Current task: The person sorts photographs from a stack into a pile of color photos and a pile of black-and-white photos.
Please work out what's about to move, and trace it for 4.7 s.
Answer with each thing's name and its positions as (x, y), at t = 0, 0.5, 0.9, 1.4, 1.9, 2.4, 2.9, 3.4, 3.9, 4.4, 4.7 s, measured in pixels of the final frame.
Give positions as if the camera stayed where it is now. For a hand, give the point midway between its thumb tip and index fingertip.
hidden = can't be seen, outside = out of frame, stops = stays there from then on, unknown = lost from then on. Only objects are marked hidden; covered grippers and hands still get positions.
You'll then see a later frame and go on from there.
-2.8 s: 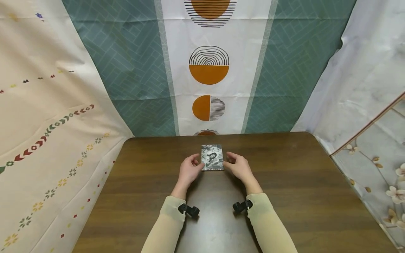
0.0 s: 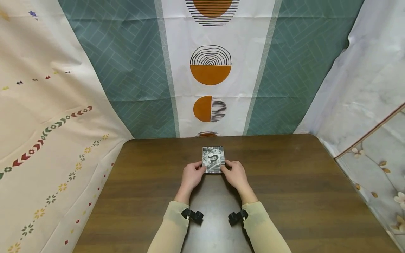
black-and-white photo of a dark-haired person on a light background: (214, 160) (212, 158) (207, 164) (194, 170) (174, 172) (165, 174) stops
left hand: (202, 164) (200, 164) (195, 170) (182, 176) (161, 177) (151, 179) stops
right hand: (222, 163) (221, 163) (216, 168) (202, 174) (182, 178) (172, 178) stops

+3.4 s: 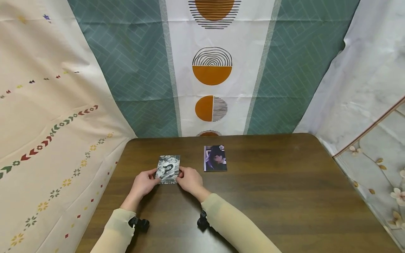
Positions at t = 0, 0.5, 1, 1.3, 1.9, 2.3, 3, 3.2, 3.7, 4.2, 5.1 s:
left hand: (156, 175) (156, 174) (156, 174) (156, 174) (157, 173) (167, 168) (197, 165) (201, 165) (204, 162) stops
right hand: (176, 174) (176, 174) (176, 174) (176, 173) (178, 172) (187, 166) (211, 159) (215, 158) (223, 159) stops

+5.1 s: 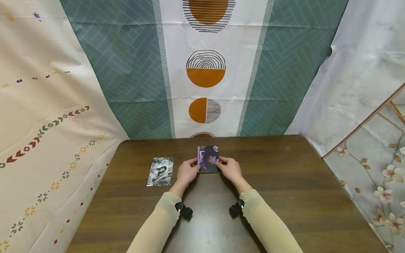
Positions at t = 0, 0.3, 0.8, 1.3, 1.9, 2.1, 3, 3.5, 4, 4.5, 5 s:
purple-toned color portrait photo: (208, 159) (208, 159) (208, 158) (210, 158) (227, 160) (235, 160) (263, 166) (266, 168) stops
left hand: (197, 162) (197, 162) (196, 162) (199, 162) (216, 164) (224, 165) (252, 171) (256, 173) stops
right hand: (215, 160) (216, 160) (215, 160) (217, 160) (235, 162) (244, 162) (271, 168) (275, 170) stops

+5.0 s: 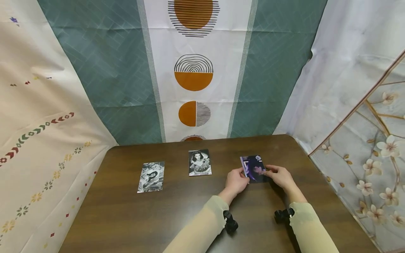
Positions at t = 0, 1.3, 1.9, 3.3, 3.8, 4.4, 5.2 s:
black-and-white photo of a woman in a ruffled dress: (200, 162) (200, 162) (200, 162) (199, 163) (199, 162) (199, 160) (192, 163)
left hand: (244, 175) (210, 165) (190, 166) (188, 167) (188, 165) (188, 166) (180, 168)
right hand: (264, 170) (240, 162) (224, 163) (208, 166) (208, 165) (208, 164) (200, 165)

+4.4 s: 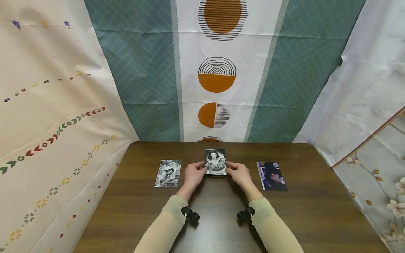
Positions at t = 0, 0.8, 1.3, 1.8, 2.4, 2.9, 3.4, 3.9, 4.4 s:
black-and-white photo of a woman in a ruffled dress: (216, 162) (208, 164) (200, 167) (190, 168) (181, 170) (171, 172) stops
left hand: (204, 166) (196, 168) (187, 171) (177, 174) (168, 175) (159, 177) (153, 179) stops
right hand: (224, 166) (216, 166) (208, 169) (198, 172) (189, 174) (181, 176) (175, 178) stops

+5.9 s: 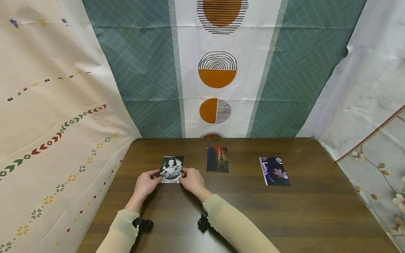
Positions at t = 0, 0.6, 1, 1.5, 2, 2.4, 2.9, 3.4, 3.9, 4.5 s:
left hand: (158, 175) (158, 175) (158, 173) (172, 167) (197, 167) (204, 163) stops
right hand: (179, 175) (179, 174) (181, 171) (195, 166) (220, 160) (227, 161) stops

